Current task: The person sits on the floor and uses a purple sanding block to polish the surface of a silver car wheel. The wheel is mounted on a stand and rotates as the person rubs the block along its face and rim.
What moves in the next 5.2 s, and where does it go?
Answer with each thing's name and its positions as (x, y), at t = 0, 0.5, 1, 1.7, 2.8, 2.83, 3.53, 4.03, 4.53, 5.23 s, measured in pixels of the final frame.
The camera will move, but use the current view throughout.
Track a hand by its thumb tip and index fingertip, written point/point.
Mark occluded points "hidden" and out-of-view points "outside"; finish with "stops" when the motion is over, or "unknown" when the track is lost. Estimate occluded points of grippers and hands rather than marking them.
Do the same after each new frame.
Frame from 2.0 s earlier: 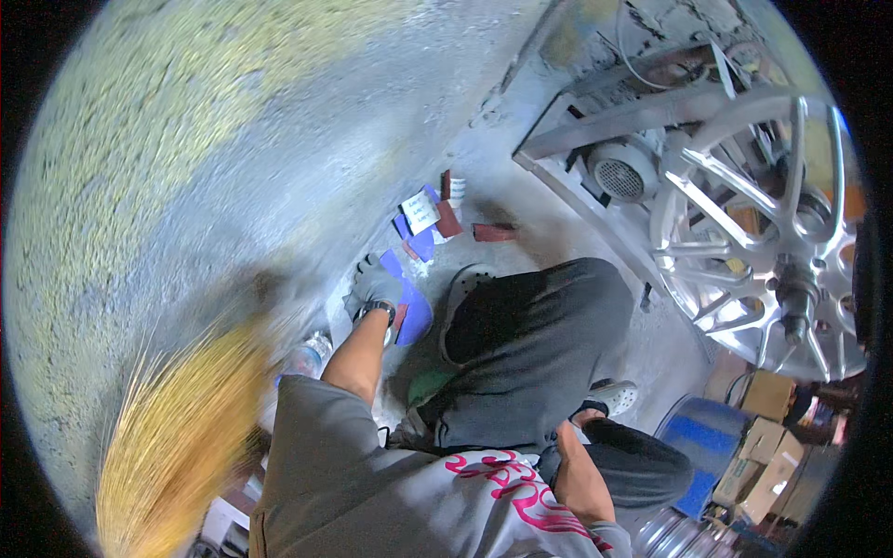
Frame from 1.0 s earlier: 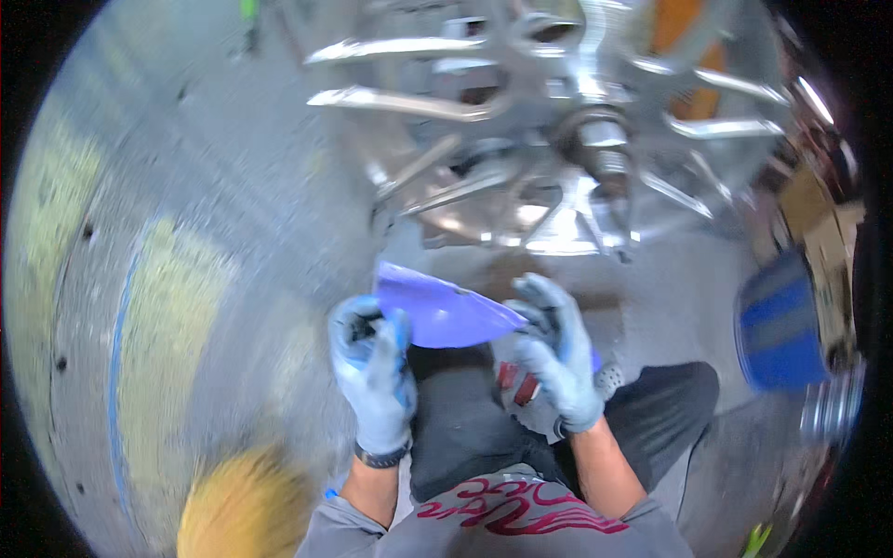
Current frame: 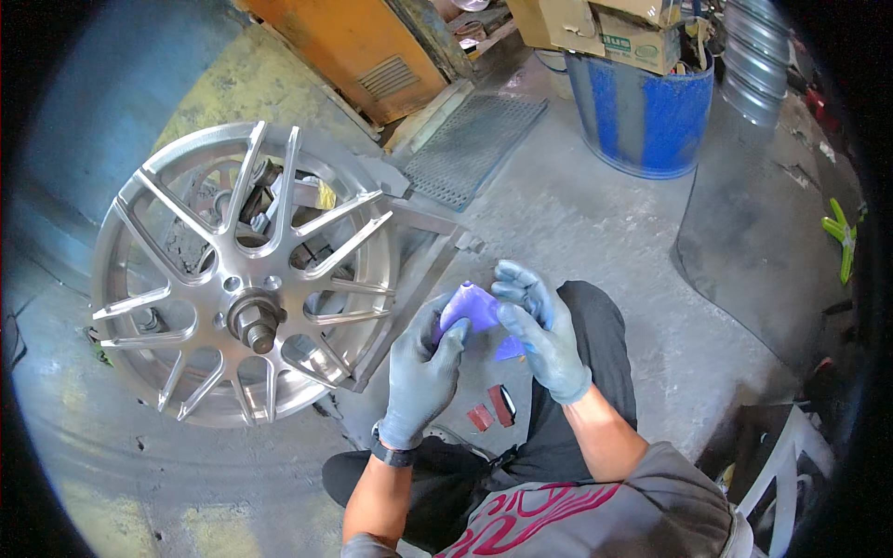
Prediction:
purple sandpaper piece: (470, 308) (475, 309) (449, 308) (452, 292) (476, 232) (474, 234) (460, 255) (496, 263) (442, 266) (440, 312)
left hand: (463, 328)/(456, 298) (447, 314)/(466, 312) (437, 305)/(453, 287) (437, 281)/(447, 279) (464, 251)/(444, 219) (465, 255)/(434, 214) (461, 271)/(453, 232) (489, 285)/(491, 262) (440, 277)/(454, 274) (436, 322)/(440, 314)
right hand: (506, 303)/(498, 274) (508, 307)/(499, 294) (483, 340)/(479, 314) (466, 304)/(464, 281) (481, 236)/(477, 228) (481, 237)/(478, 228) (475, 258)/(482, 228) (477, 262)/(466, 245) (442, 248)/(430, 262) (376, 189)/(374, 183)

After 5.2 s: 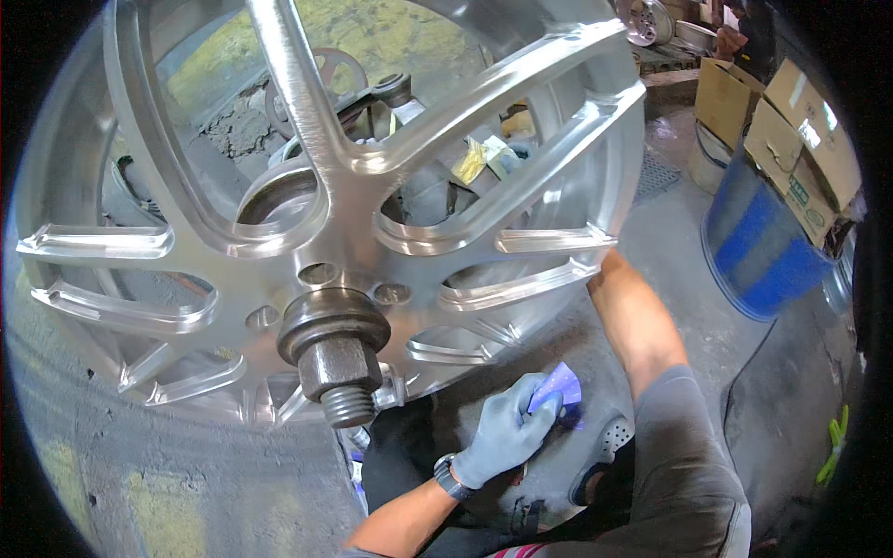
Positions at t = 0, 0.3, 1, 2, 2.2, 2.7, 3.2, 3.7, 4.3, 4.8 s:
purple sandpaper piece: (557, 388) (534, 393) (571, 356) (610, 333) (610, 325) (678, 227) (666, 204) (660, 195) stops
left hand: (551, 400)/(553, 388) (526, 404)/(536, 397) (563, 371)/(577, 365) (590, 353)/(602, 335) (590, 346)/(603, 327) (589, 374)/(596, 360) (580, 382)/(588, 368) stops
right hand: (518, 182)/(514, 172) (510, 179)/(508, 167) (600, 351)/(584, 342) (612, 344)/(598, 327) (617, 330)/(610, 311) (665, 223)/(673, 201) (648, 197)/(658, 176) stops

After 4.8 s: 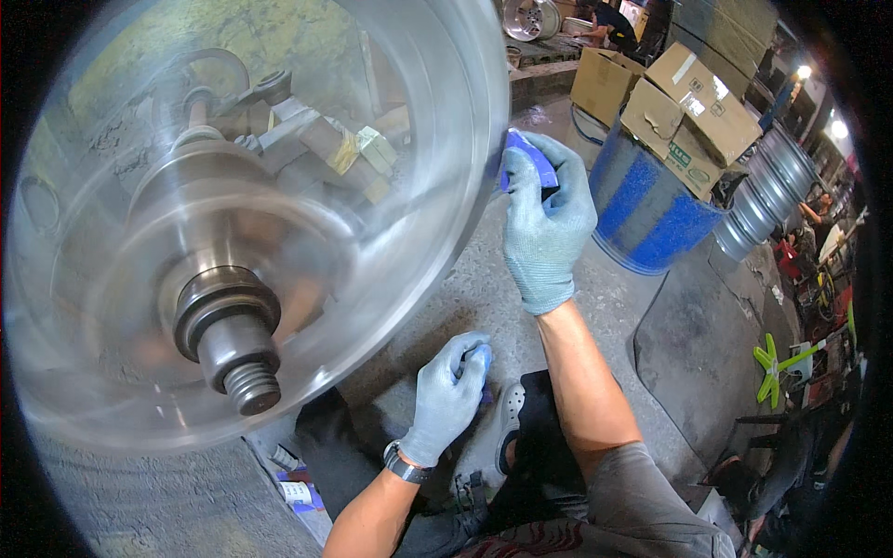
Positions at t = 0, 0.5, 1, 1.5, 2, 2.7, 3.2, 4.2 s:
purple sandpaper piece: (527, 162) (524, 168) (523, 170) (519, 174) (521, 174) (511, 180) (508, 188) (501, 197)
right hand: (513, 159)/(522, 140) (510, 163)/(517, 149) (514, 162)/(524, 148) (512, 164)/(519, 153) (513, 165)/(521, 152) (504, 169)/(515, 160) (502, 176)/(513, 162) (493, 186)/(508, 172)

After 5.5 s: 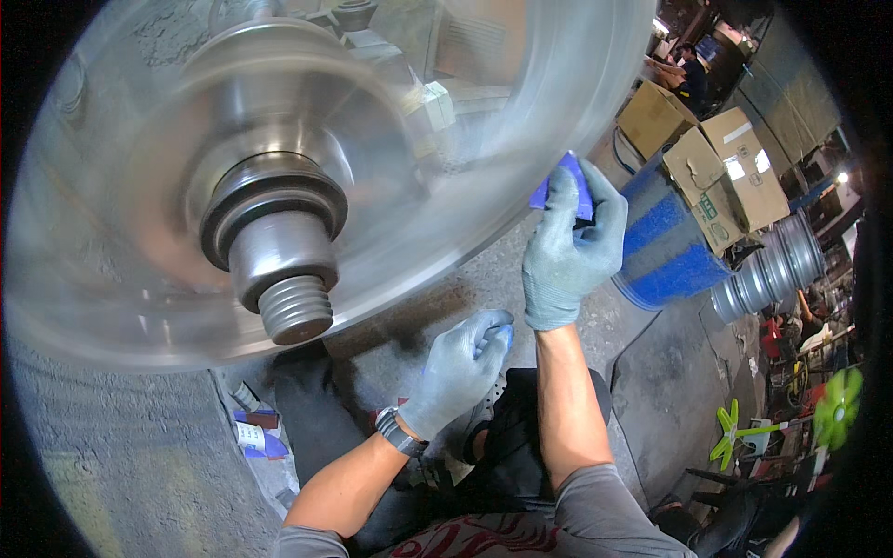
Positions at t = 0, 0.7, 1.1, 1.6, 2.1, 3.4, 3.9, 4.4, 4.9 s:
purple sandpaper piece: (565, 186) (561, 185) (559, 183) (553, 183) (548, 182) (528, 181) (510, 179) (501, 180) (494, 180)
left hand: (501, 333)/(504, 320) (501, 332)/(504, 319) (502, 329)/(504, 318) (499, 330)/(502, 318) (499, 329)/(497, 326) (495, 339)/(494, 324) (486, 342)/(485, 325) (488, 348)/(487, 336) (489, 348)/(487, 336)
right hand: (561, 173)/(578, 166) (554, 173)/(570, 165) (556, 171)/(571, 159) (549, 170)/(564, 156) (540, 167)/(556, 158) (515, 166)/(536, 151) (493, 165)/(515, 146) (482, 166)/(500, 144) (473, 164)/(491, 143)

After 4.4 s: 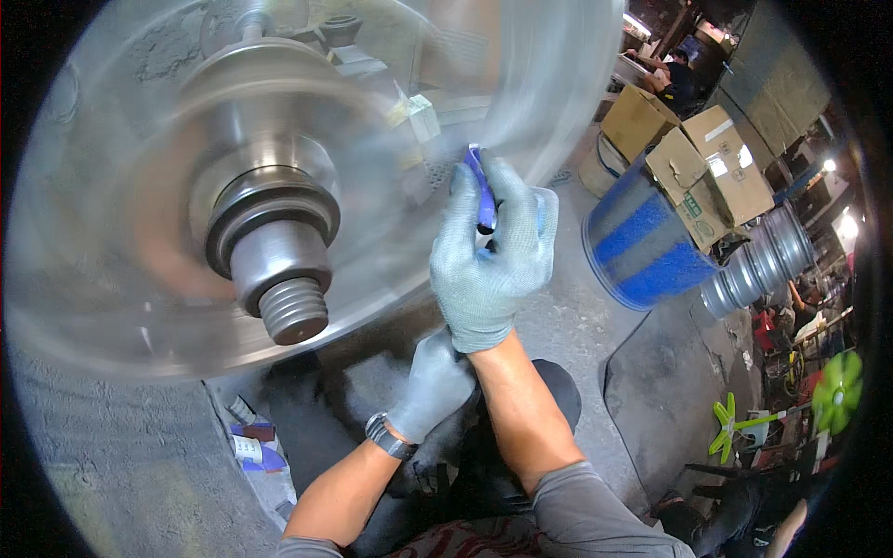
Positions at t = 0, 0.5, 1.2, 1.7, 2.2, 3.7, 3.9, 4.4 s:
purple sandpaper piece: (481, 188) (475, 189) (485, 185) (499, 181) (516, 178) (560, 169) (567, 168) (577, 165)
left hand: (478, 352)/(476, 341) (479, 352)/(477, 341) (478, 351)/(474, 337) (478, 346)/(478, 332) (477, 344)/(479, 329) (482, 336)/(483, 324) stops
right hand: (463, 177)/(479, 154) (455, 175)/(471, 154) (464, 171)/(481, 150) (480, 168)/(499, 143) (499, 165)/(514, 145) (553, 155)/(567, 146) (557, 153)/(572, 146) (571, 150)/(581, 144)

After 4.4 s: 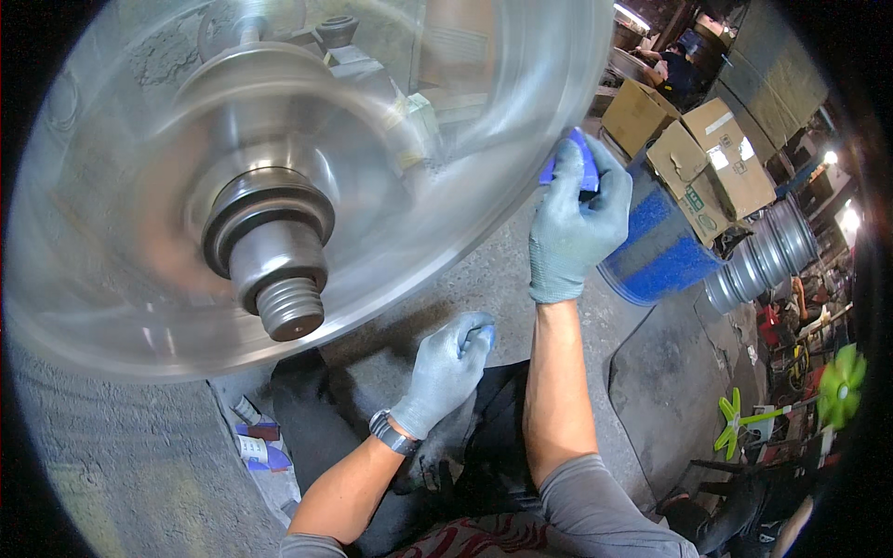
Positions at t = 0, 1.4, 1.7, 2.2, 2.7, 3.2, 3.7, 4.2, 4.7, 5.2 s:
purple sandpaper piece: (575, 159) (578, 159) (572, 159) (560, 161) (549, 165) (534, 168) (522, 170) (510, 172) (492, 175) (465, 184)
left hand: (485, 332)/(486, 321) (483, 332)/(484, 321) (483, 332)/(486, 321) (483, 332)/(486, 321) (484, 331)/(486, 320) (483, 333)/(486, 321) (482, 337)/(480, 327) (480, 338)/(477, 330) (478, 341)/(476, 328) (473, 348)/(470, 341)
right hand: (568, 144)/(578, 137) (571, 144)/(577, 138) (565, 145)/(577, 137) (551, 149)/(567, 143) (538, 149)/(556, 141) (522, 156)/(536, 141) (507, 154)/(524, 140) (496, 157)/(511, 142) (478, 163)/(492, 141) (449, 172)/(465, 146)

